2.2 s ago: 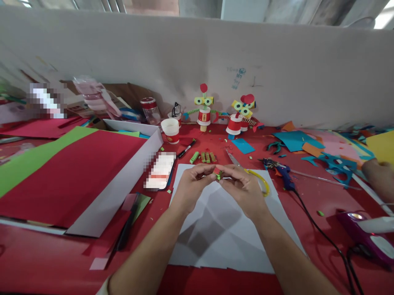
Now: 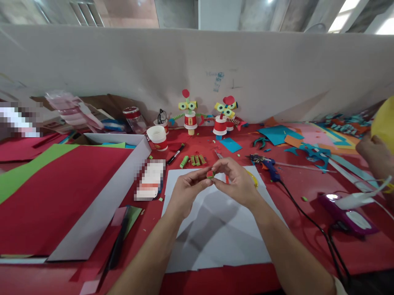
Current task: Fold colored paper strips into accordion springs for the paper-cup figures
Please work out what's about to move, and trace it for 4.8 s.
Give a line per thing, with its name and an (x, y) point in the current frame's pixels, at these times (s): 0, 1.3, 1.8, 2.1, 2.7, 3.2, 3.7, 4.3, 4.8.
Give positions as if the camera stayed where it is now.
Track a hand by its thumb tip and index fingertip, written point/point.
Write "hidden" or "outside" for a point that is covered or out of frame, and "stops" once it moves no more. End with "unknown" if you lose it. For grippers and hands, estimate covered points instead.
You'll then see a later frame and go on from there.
red and green paper spring: (210, 175) (196, 168) (197, 170) (196, 172) (196, 170) (207, 176) (210, 177) (212, 176) (200, 174)
red and yellow scissors: (222, 158) (233, 196) (231, 197) (232, 198) (241, 180) (227, 186) stops
left hand: (213, 181)/(211, 169) (195, 172)/(193, 166) (195, 173)/(193, 167) (195, 175)/(193, 169) (195, 173)/(193, 166) (205, 178)/(209, 174) (211, 183)/(211, 175) (213, 181)/(212, 173) (202, 172)/(198, 171)
right hand: (213, 181)/(214, 170) (234, 220)/(238, 191) (235, 214)/(238, 191) (234, 215)/(235, 192) (243, 189)/(245, 181) (220, 173)/(212, 178) (214, 176)/(213, 171) (212, 179)/(211, 174) (265, 167)/(269, 170)

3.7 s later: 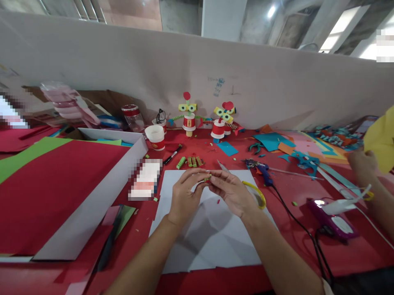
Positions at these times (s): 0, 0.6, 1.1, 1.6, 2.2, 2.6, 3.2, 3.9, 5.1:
red and green paper spring: (207, 179) (209, 178) (197, 175) (184, 163) (188, 167) (190, 166) (189, 167) (188, 168) hidden
blue hot glue gun: (263, 169) (263, 169) (261, 169) (252, 158) (242, 178) (232, 198) (215, 212) (214, 213) (243, 165)
left hand: (208, 184)/(209, 176) (210, 182)/(209, 175) (200, 173)/(196, 173) (185, 166)/(181, 160) (190, 169)/(184, 160) (188, 171)/(186, 160) (187, 173)/(186, 162) (185, 173)/(185, 163) (191, 175)/(191, 171)
right hand: (212, 177)/(210, 173) (209, 181)/(209, 176) (259, 171)/(263, 174) (245, 169)/(249, 168) unknown

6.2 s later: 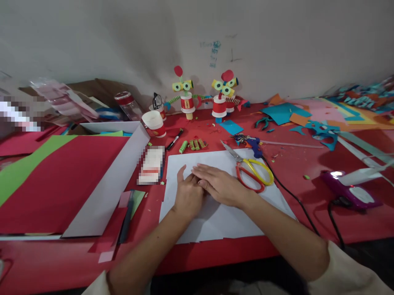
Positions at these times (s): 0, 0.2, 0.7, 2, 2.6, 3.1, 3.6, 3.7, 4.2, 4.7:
left hand: (204, 185)/(211, 177) (206, 183)/(212, 170) (206, 183)/(212, 170) (193, 174)/(202, 169) (172, 161)/(157, 171) (192, 170)/(192, 165) (193, 175)/(200, 167) (187, 174)/(196, 164) (176, 167)/(179, 153) (183, 165)/(185, 157)
right hand: (199, 182)/(190, 172) (197, 184)/(190, 174) (196, 185)/(192, 174) (212, 160)/(205, 157) (212, 164)/(204, 163) (204, 175)/(197, 174) (204, 176)/(199, 176) (204, 175)/(199, 174) (205, 177)/(203, 166) (204, 175)/(204, 174)

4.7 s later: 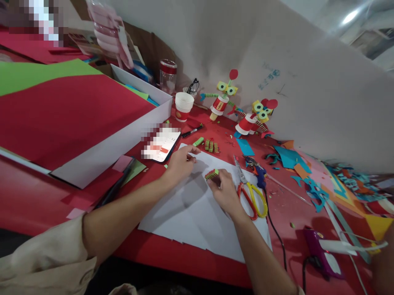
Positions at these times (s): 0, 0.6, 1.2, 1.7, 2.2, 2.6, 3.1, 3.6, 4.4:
red and green paper spring: (212, 175) (219, 166) (212, 164) (209, 162) (208, 160) (212, 176) (225, 150) (222, 150) (222, 150)
left hand: (195, 161)/(201, 155) (214, 179)/(220, 160) (213, 171)/(216, 160) (211, 169)/(212, 159) (211, 163)/(210, 151) (214, 180)/(219, 160) (208, 166)/(204, 156) (205, 175)/(210, 168) (113, 207)/(125, 199)
right hand: (209, 180)/(208, 178) (219, 168)/(216, 170) (219, 168)/(216, 175) (219, 170)/(217, 171) (217, 173)/(217, 169) (206, 191)/(210, 167) (221, 158)/(222, 148) (223, 154)/(222, 142) (209, 180)/(208, 183)

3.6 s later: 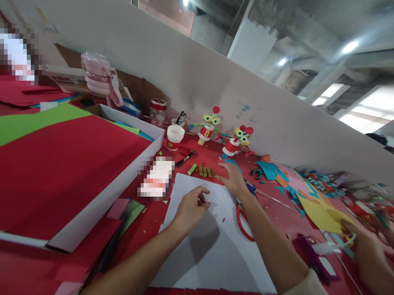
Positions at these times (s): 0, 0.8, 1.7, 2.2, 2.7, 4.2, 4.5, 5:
pink paper strip: (117, 210) (117, 210) (108, 229) (160, 219) (169, 228) (204, 228) (207, 229) (213, 248)
small red paper piece: (92, 245) (92, 245) (92, 245) (116, 244) (114, 244) (111, 227) stops
left hand: (207, 204)/(211, 195) (124, 265)/(134, 252) (65, 273)/(69, 255) (88, 270)/(96, 263) (80, 257)/(89, 241) (223, 223)/(218, 227) (223, 225)/(222, 228) (237, 248)/(233, 249)
right hand: (218, 178)/(215, 166) (212, 208)/(210, 211) (128, 256)/(123, 250) (159, 220)/(159, 232) (169, 224)/(176, 238) (223, 245)/(221, 261) (218, 254)/(220, 266) (228, 234)/(227, 238)

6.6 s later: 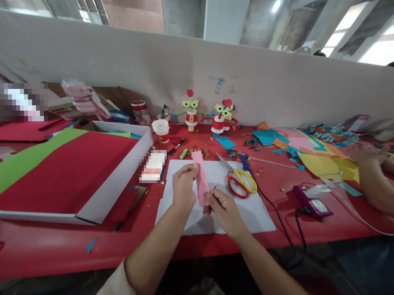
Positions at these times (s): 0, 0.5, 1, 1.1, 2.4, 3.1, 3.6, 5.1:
red and yellow scissors: (231, 170) (230, 170) (225, 152) (220, 146) (201, 174) stops
pink paper strip: (201, 178) (188, 158) (179, 146) (179, 146) (164, 147) (164, 148) (170, 147) (177, 148)
left hand: (200, 165)/(197, 173) (194, 157)/(190, 165) (187, 154)/(187, 159) (184, 152)/(186, 158) (173, 148)/(167, 152) (173, 148)/(167, 151) (180, 151)/(177, 153) (184, 153)/(180, 152)
right hand: (206, 192)/(206, 205) (236, 182)/(236, 172) (229, 167)/(234, 155) (216, 165)/(220, 157) (210, 173)/(196, 175) (209, 172)/(195, 177) (211, 170)/(196, 176) (215, 166)/(195, 177)

